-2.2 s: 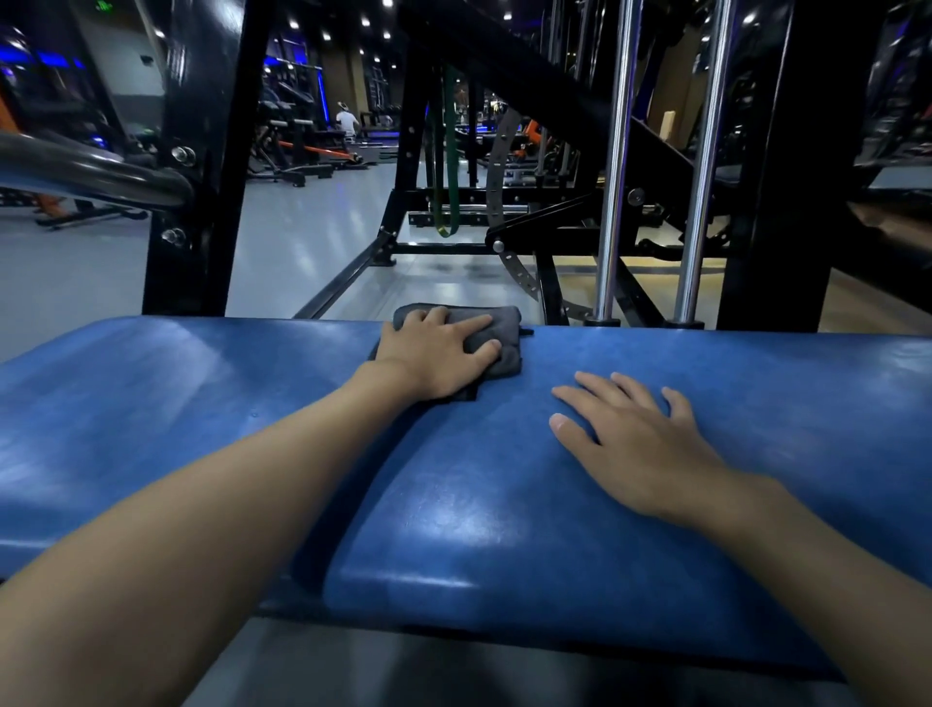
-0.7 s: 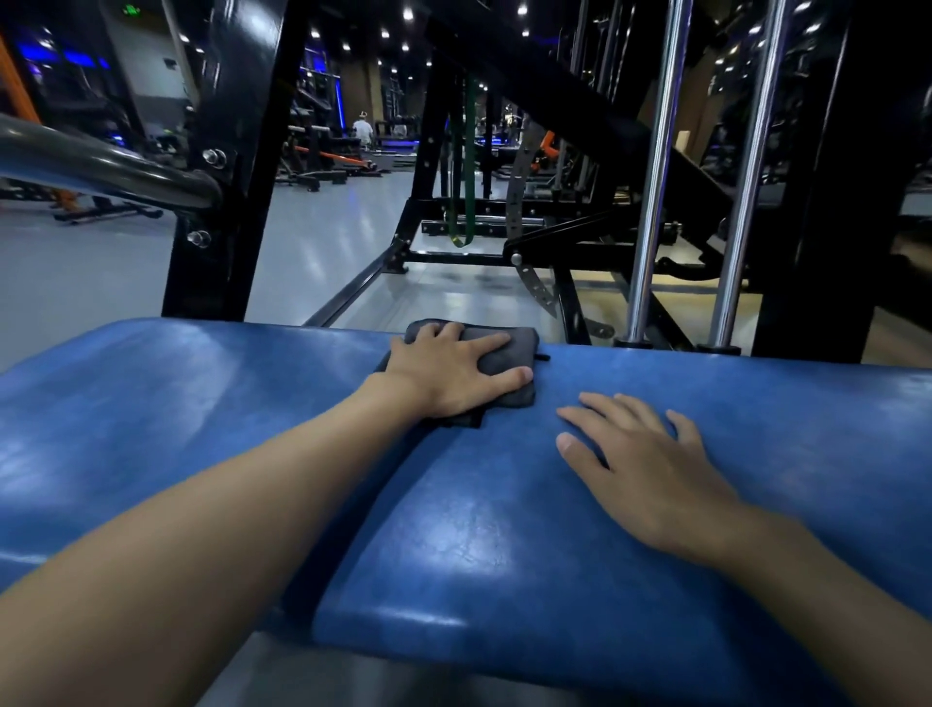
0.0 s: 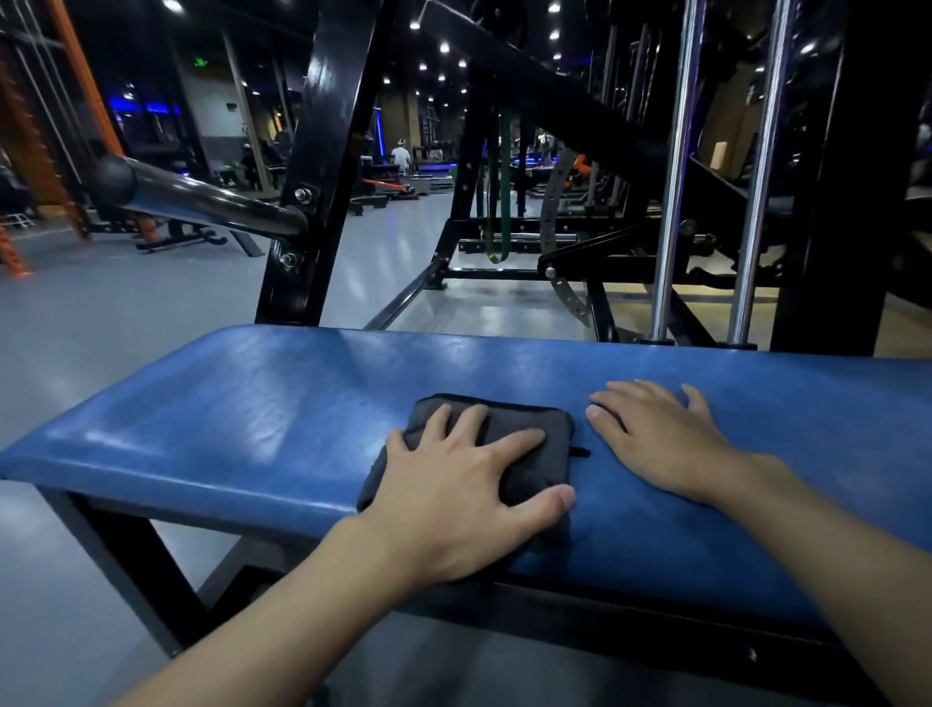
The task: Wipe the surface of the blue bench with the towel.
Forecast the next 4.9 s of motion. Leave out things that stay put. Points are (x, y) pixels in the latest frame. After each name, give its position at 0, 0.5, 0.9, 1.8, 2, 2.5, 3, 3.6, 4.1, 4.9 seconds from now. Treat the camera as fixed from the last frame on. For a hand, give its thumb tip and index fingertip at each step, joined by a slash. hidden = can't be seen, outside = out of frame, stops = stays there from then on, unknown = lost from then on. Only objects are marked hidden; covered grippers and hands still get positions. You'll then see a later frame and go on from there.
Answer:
dark gray towel with yellow underside: (476, 474) (490, 395) (501, 349) (452, 450) (458, 419) (481, 346) (441, 418) (437, 413) (464, 345) (388, 452)
left hand: (562, 496)/(536, 425) (557, 405)/(537, 366) (556, 346)/(538, 326) (530, 487)/(517, 411) (531, 435)/(516, 385) (536, 342)/(521, 322) (503, 442)/(498, 394) (498, 418)/(489, 375) (514, 342)/(500, 325) (443, 474)/(444, 405)
right hand: (592, 401)/(585, 402) (580, 412)/(580, 390) (583, 413)/(580, 389) (561, 400)/(562, 377) (553, 402)/(557, 386) (553, 405)/(557, 383) (558, 402)/(559, 389) (525, 401)/(532, 382) (527, 398)/(530, 379) (517, 384)/(523, 378)

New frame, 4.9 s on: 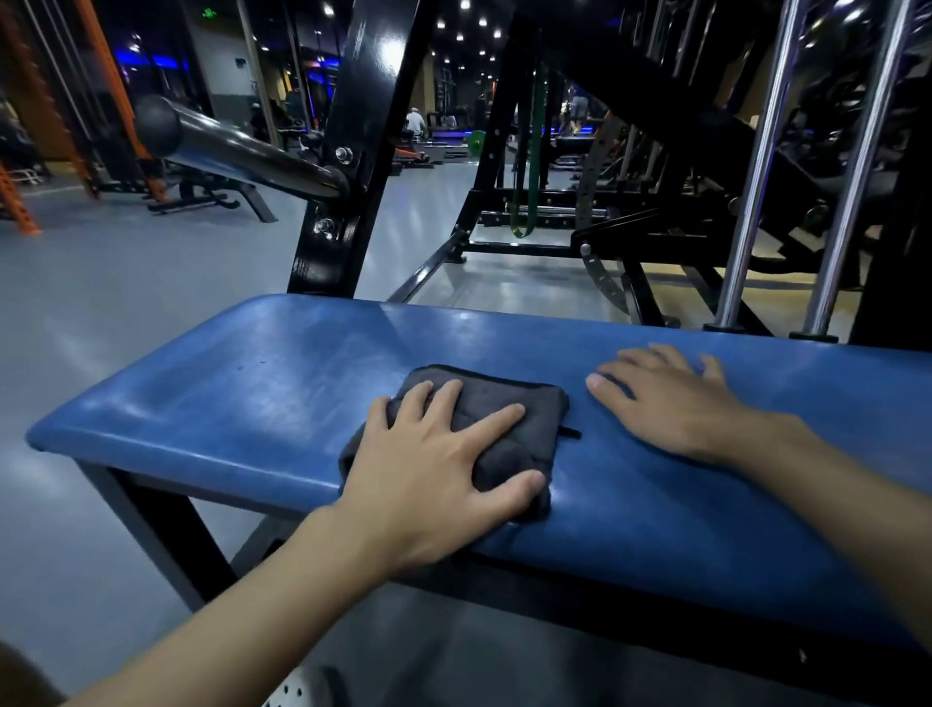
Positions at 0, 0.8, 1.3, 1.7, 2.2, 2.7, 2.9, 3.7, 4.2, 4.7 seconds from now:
dark gray towel with yellow underside: (463, 445) (494, 320) (444, 417) (449, 396) (484, 320) (437, 383) (402, 429) (460, 321) (418, 379) (400, 393)
left hand: (534, 474)/(518, 394) (547, 325)/(529, 304) (505, 448)/(497, 390) (510, 416)/(496, 359) (528, 318)/(511, 297) (483, 414)/(480, 362) (450, 464)/(452, 383) (506, 323)/(491, 295) (468, 408)/(467, 356) (458, 415)/(453, 351)
right hand: (593, 373)/(590, 365) (578, 374)/(568, 357) (577, 376)/(571, 358) (552, 379)/(554, 358) (551, 380)/(555, 357) (558, 377)/(556, 360) (548, 367)/(545, 382) (514, 383)/(517, 362) (521, 378)/(521, 363) (505, 369)/(512, 353)

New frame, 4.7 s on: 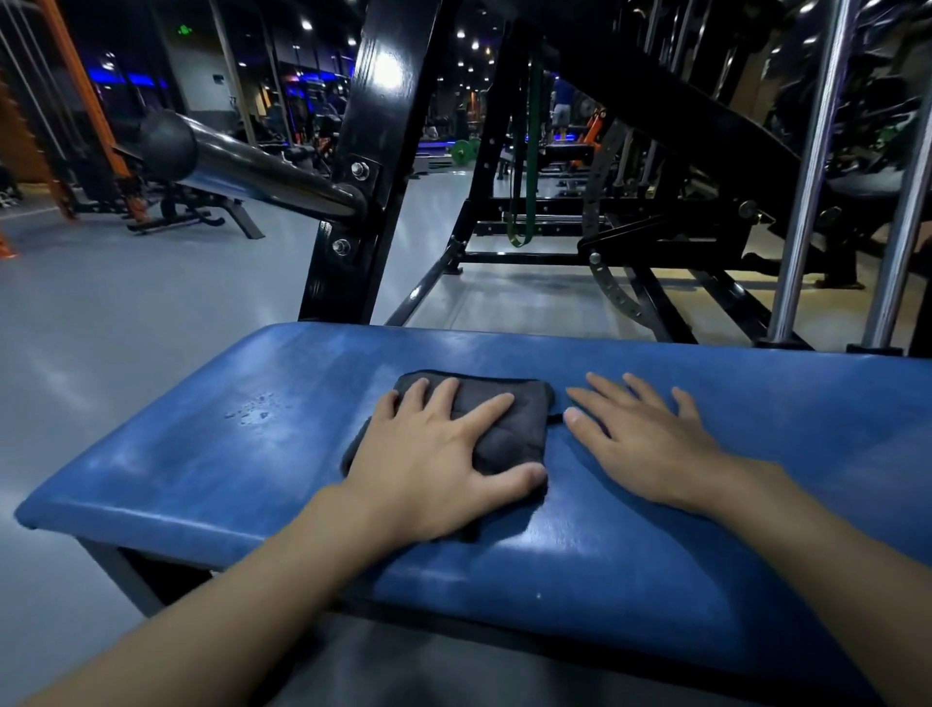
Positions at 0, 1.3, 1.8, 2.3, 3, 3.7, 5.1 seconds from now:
dark gray towel with yellow underside: (459, 442) (424, 476) (453, 365) (443, 365) (398, 426) (404, 371) (367, 367)
left hand: (539, 471)/(509, 387) (496, 507)/(479, 407) (502, 362)/(488, 331) (492, 372)/(483, 341) (463, 425)/(451, 373) (455, 378)/(449, 343) (417, 375)/(413, 339)
right hand: (571, 406)/(568, 383) (560, 409)/(565, 380) (537, 412)/(537, 379) (537, 410)/(538, 380) (482, 406)/(488, 374) (481, 415)/(489, 382) (438, 401)/(449, 374)

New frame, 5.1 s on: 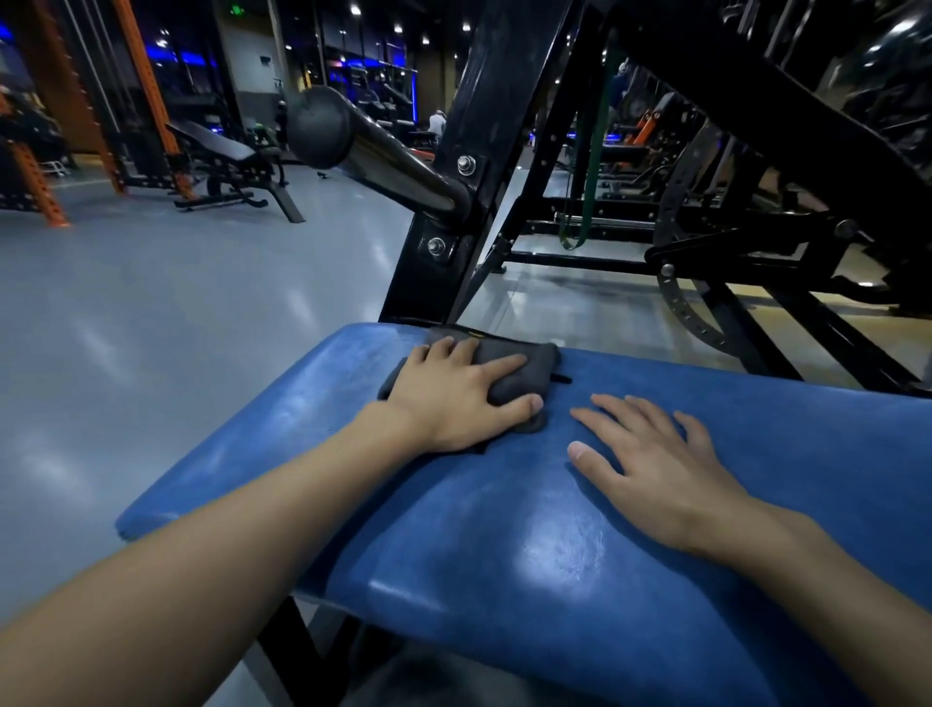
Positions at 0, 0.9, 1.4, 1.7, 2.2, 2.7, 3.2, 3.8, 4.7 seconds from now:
dark gray towel with yellow underside: (475, 385) (459, 374) (445, 388) (375, 488) (421, 382) (423, 359) (341, 474) (409, 337) (312, 421)
left hand: (538, 401)/(522, 357) (515, 381)/(499, 340) (497, 410)/(488, 363) (418, 539)/(427, 446) (468, 385)/(465, 348) (468, 370)/(460, 334) (376, 515)/(382, 413) (449, 330)/(442, 312) (337, 432)/(346, 376)
right hand: (577, 439)/(570, 401) (540, 432)/(538, 393) (541, 435)/(539, 397) (542, 435)/(538, 401) (497, 437)/(507, 383) (502, 435)/(508, 382) (477, 412)/(482, 376) (461, 424)/(465, 380) (461, 431)/(467, 389)

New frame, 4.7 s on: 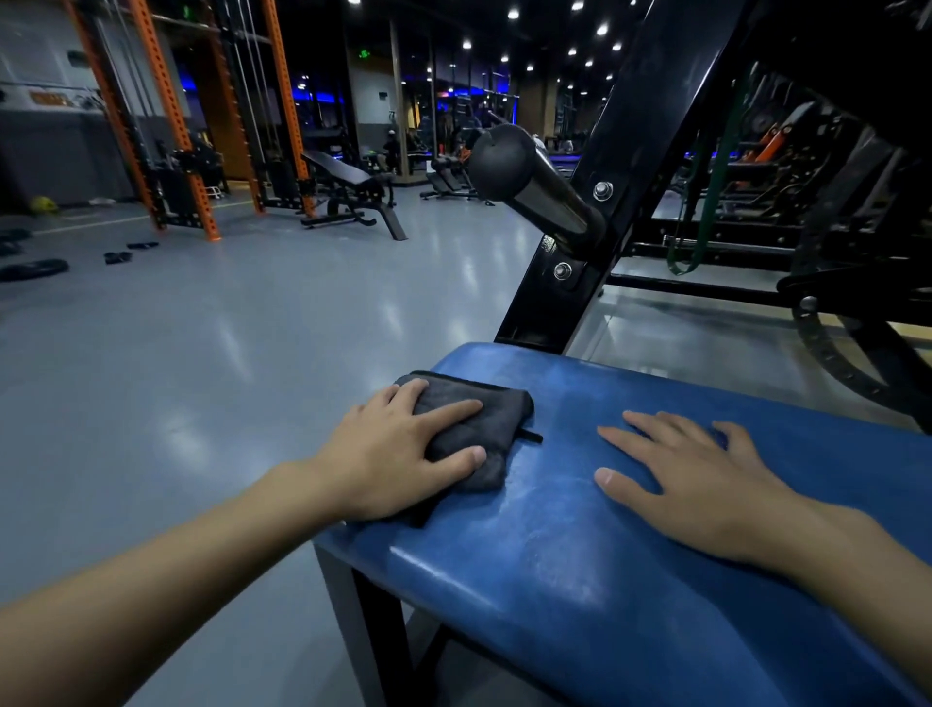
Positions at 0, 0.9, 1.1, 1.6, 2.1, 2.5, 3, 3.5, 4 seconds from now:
dark gray towel with yellow underside: (449, 437) (495, 387) (498, 389) (488, 359) (487, 375) (507, 377) (483, 370) (558, 391) (606, 387)
left hand: (479, 453)/(478, 396) (458, 459)/(456, 382) (460, 461)/(454, 363) (456, 461)/(422, 401) (456, 476)/(422, 434) (451, 476)/(425, 431) (456, 473)/(427, 431) (448, 477)/(431, 440) (472, 482)/(430, 448)
right hand: (600, 466)/(598, 421) (481, 362)/(509, 320) (483, 376)/(521, 368) (491, 382)/(491, 346) (428, 355)/(453, 331) (446, 371)/(470, 337) (417, 373)/(446, 343) (487, 397)/(507, 358) (537, 396)/(534, 357)

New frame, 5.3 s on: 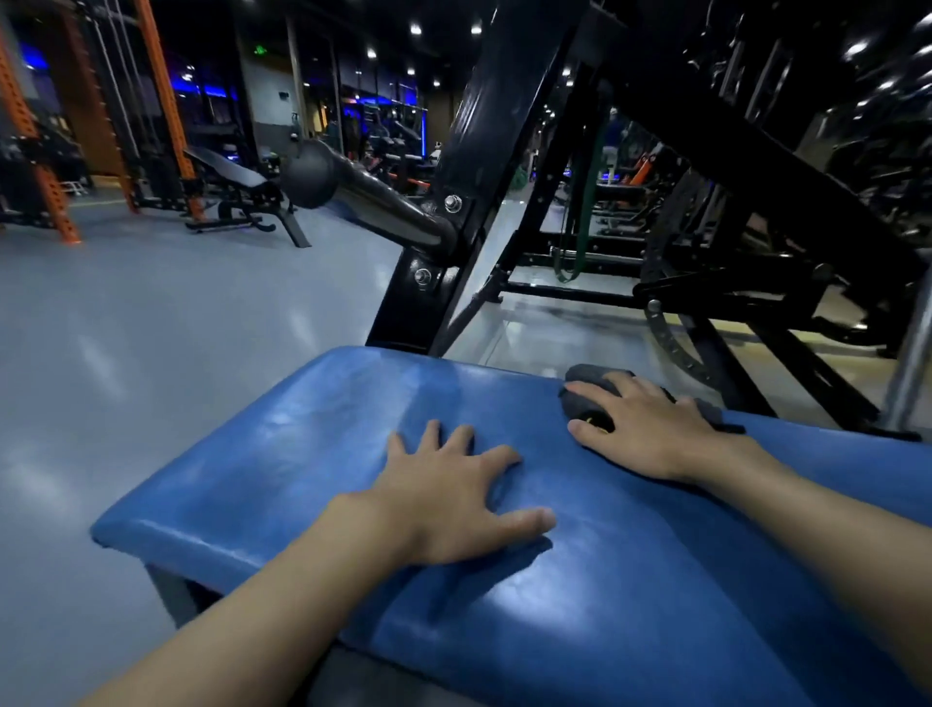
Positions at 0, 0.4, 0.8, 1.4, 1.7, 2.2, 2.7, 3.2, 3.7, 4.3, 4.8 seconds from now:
dark gray towel with yellow underside: (638, 413) (680, 418) (740, 428) outside outside outside outside outside outside outside outside
left hand: (549, 513)/(518, 464) (662, 535)/(590, 469) (721, 516)/(654, 486) (905, 546)/(781, 471) outside/(928, 501) outside outside outside outside outside outside
right hand: (572, 418)/(569, 379) (612, 424)/(612, 378) (664, 431)/(663, 383) (857, 464)/(838, 411) outside outside outside outside outside outside outside

